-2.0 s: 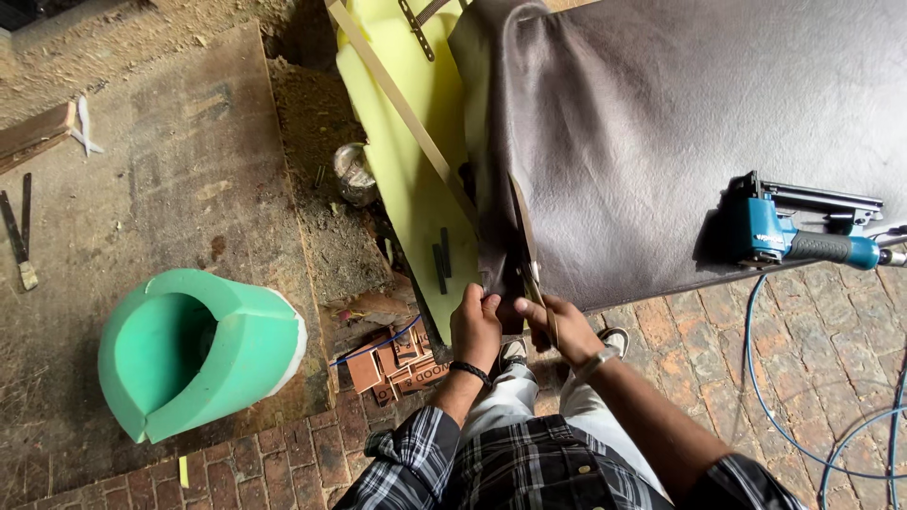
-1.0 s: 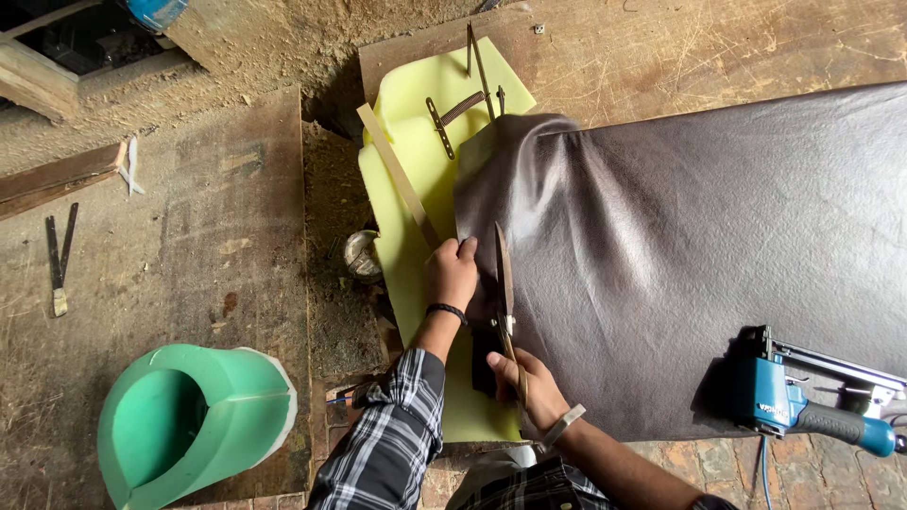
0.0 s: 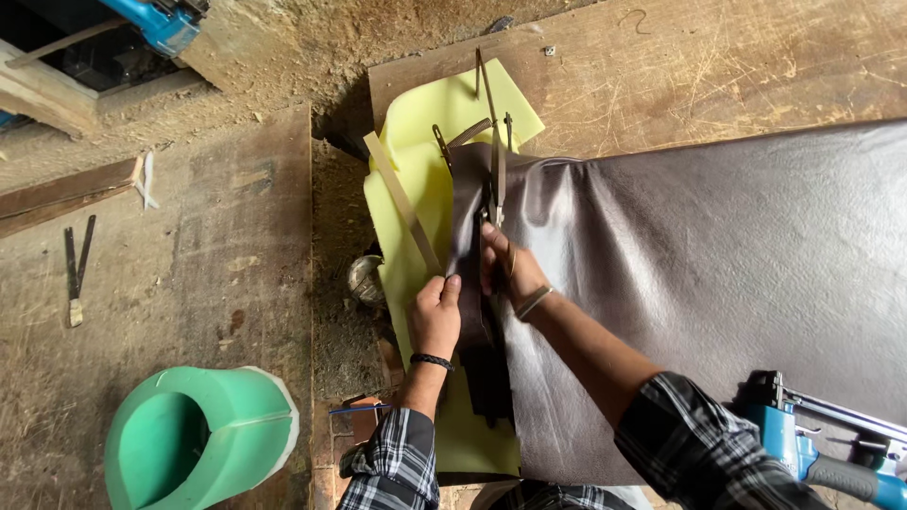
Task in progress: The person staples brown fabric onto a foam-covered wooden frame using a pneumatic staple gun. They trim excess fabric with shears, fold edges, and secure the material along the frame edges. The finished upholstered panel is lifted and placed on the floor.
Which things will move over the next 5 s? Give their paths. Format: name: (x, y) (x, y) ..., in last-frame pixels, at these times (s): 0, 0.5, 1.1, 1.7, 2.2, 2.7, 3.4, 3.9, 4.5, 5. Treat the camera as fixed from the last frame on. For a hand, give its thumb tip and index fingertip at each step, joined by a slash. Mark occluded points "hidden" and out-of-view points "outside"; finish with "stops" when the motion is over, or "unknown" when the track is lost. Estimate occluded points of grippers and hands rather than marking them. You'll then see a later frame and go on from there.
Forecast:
large metal shears: (496, 205) (490, 193) (354, 367) (254, 340) (262, 347) stops
brown fabric offcut strip: (471, 269) (418, 300) (234, 300) stops
large brown leather-like fabric sheet: (701, 312) (655, 320) (655, 320) (655, 320) (666, 334) (658, 320) (612, 316) (625, 307) (694, 329) (693, 296)
left hand: (456, 275)/(449, 295) (393, 304)/(394, 324) (361, 343)/(337, 342) (319, 323)/(291, 318) (510, 451)/(499, 447) (497, 441)/(490, 431) (503, 447)/(504, 445) (522, 453)/(499, 442) (509, 441)/(485, 429) (547, 267)/(508, 247)
right hand: (483, 233)/(491, 264) (478, 230)/(487, 246) (388, 416)/(403, 409) (548, 452)/(545, 439) (569, 474)/(572, 456) (540, 447)/(507, 438) (518, 435)/(481, 423) (513, 409)/(513, 416) (560, 340)/(548, 325) (535, 169)/(533, 151)

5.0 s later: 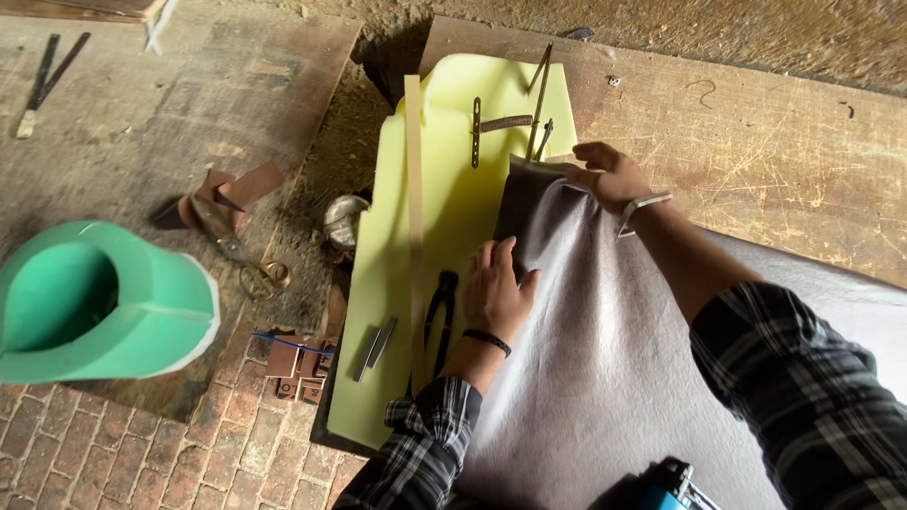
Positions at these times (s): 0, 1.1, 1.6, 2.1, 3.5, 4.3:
large brown leather-like fabric sheet: (659, 361) (643, 219) (623, 207) (622, 194) (662, 319) (681, 356)
left hand: (537, 275)/(509, 241) (551, 206)/(540, 210) (550, 200)/(537, 203) (544, 190)/(533, 193) (523, 195)/(531, 182) (521, 181)/(530, 165)
right hand: (569, 177)/(575, 160) (552, 162)/(545, 138) (552, 190)/(555, 183) (552, 183)/(548, 179) (578, 235)/(594, 220) outside/(669, 469)

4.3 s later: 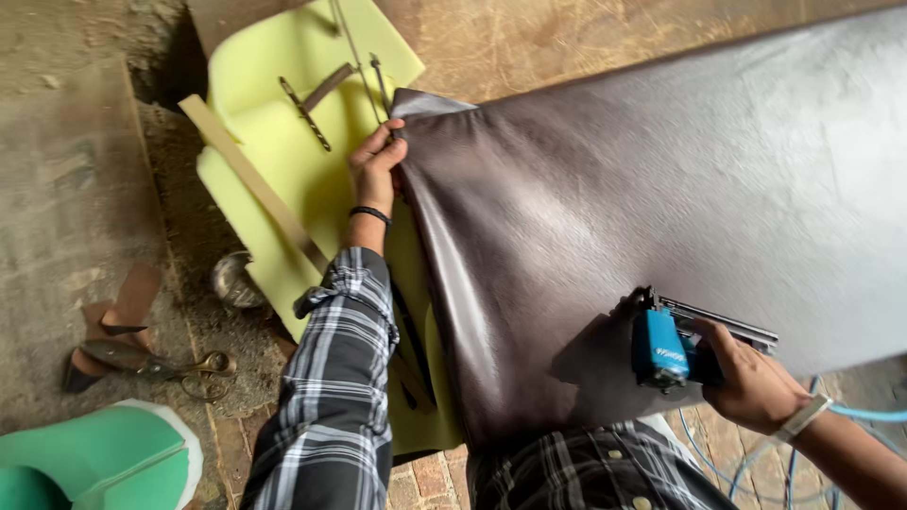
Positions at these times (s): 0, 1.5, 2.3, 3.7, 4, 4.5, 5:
blue pneumatic staple gun: (692, 344) (444, 107) (419, 43) (495, 42) (445, 47) (435, 57) (433, 58)
large brown leather-like fabric sheet: (645, 234) (562, 235) (513, 135) (572, 167) (549, 160) (528, 154) (515, 141)
left hand: (404, 143)/(402, 123) (411, 162)/(403, 117) (401, 120)/(392, 119) (401, 138)/(388, 141) (401, 143)/(383, 148) (399, 145)/(380, 148) (391, 132)/(378, 142)
right hand: (687, 375)/(681, 319) (488, 140)/(499, 119) (418, 76)/(438, 87) (502, 97)/(508, 84) (433, 68)/(441, 84) (427, 84)/(440, 93) (437, 75)/(445, 90)

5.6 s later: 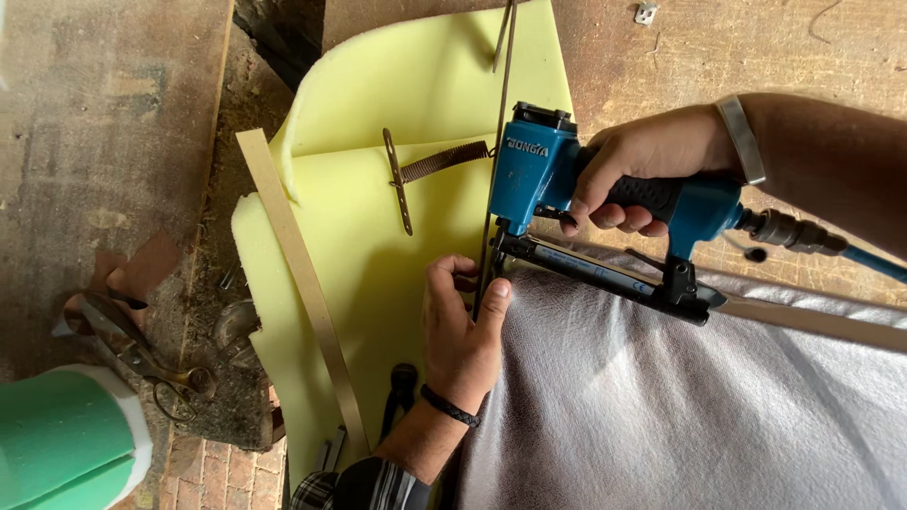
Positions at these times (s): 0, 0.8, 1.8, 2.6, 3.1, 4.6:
blue pneumatic staple gun: (602, 205) (672, 214) (724, 276) (626, 431) (643, 433) (643, 433)
black long-handled pincers: (400, 394) (400, 394) (400, 394) (415, 392) (395, 411) (633, 211)
large brown leather-like fabric sheet: (680, 411) (697, 405) (663, 488) outside outside (695, 388)
left hand: (507, 283)/(471, 267) (517, 289)/(459, 282) (523, 300)/(504, 299) (425, 422)/(394, 402) (381, 375)/(377, 358) (542, 363)/(496, 320)
right hand: (573, 221)/(578, 239) (625, 216)/(639, 230) (702, 328)/(740, 336) outside/(625, 476) outside/(426, 493) (705, 160)/(606, 190)

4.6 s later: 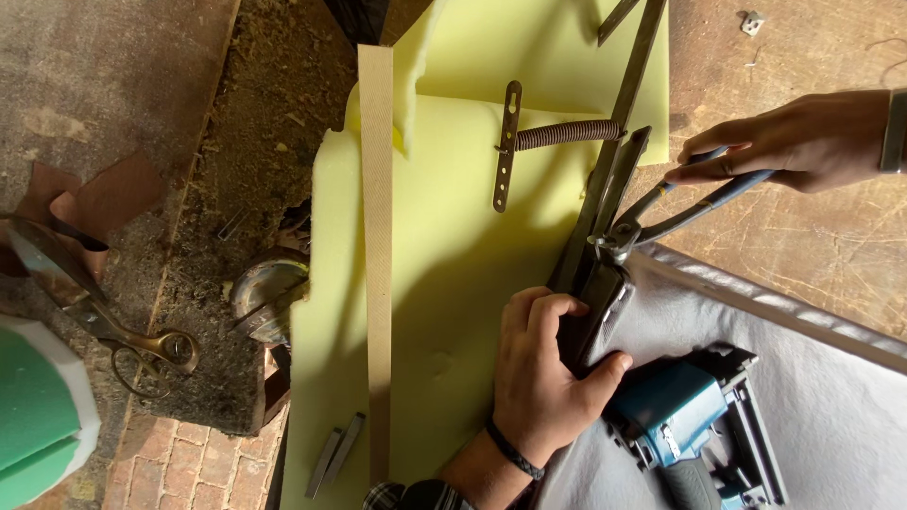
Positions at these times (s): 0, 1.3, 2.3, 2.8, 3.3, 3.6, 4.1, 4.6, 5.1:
black long-handled pincers: (673, 210) (657, 218) (669, 220) (666, 217) (666, 224) (655, 220) (671, 201) (673, 197) (649, 208)
large brown leather-like fabric sheet: (751, 390) (743, 374) (741, 376) (751, 376) (751, 376) (751, 371) (764, 378) (780, 419) (776, 410)
left hand: (620, 357)/(574, 307) (618, 354)/(568, 305) (578, 258)/(591, 248) (581, 257)/(587, 246) (581, 258)/(591, 255) (582, 257)/(583, 257) (581, 249)/(595, 246) (591, 249)/(596, 253) (588, 243)/(595, 245)
right hand: (755, 170)/(656, 184) (757, 159)/(662, 179) (745, 171)/(693, 166) (758, 146)/(671, 170) (737, 211)/(696, 219) (708, 206)/(660, 211) (707, 168)/(645, 162) (707, 187)/(630, 173) (668, 204)/(643, 187)

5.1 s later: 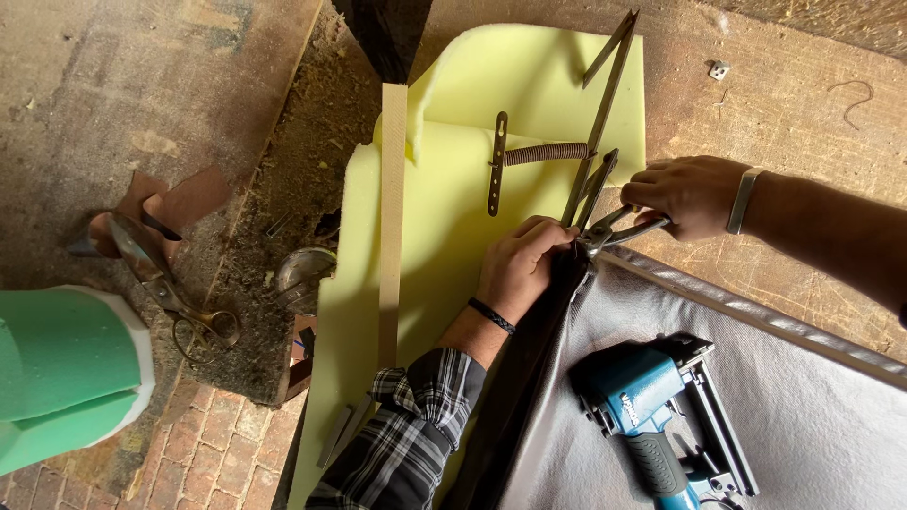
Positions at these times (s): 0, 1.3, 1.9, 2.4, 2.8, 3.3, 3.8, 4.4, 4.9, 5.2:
blue pneumatic staple gun: (659, 414) (659, 414) (659, 414) (672, 349) outside outside outside outside outside (710, 460)
black long-handled pincers: (631, 221) (721, 356) (455, 451) (432, 357) (418, 381) stops
large brown leather-like fabric sheet: (730, 397) (724, 466) outside outside outside outside outside outside outside outside
left hand: (562, 239)/(566, 240) (574, 303)/(543, 271) (493, 480)/(443, 401) (465, 410)/(443, 377) outside/(443, 477) (467, 459)/(455, 448) outside/(437, 487) outside/(442, 481) (554, 420)/(513, 380) (561, 356)/(529, 362)
right hand: (650, 220)/(627, 203) (678, 351)/(645, 344) (473, 492)/(490, 417) (638, 408)/(697, 354) outside outside outside outside outside outside/(724, 504)

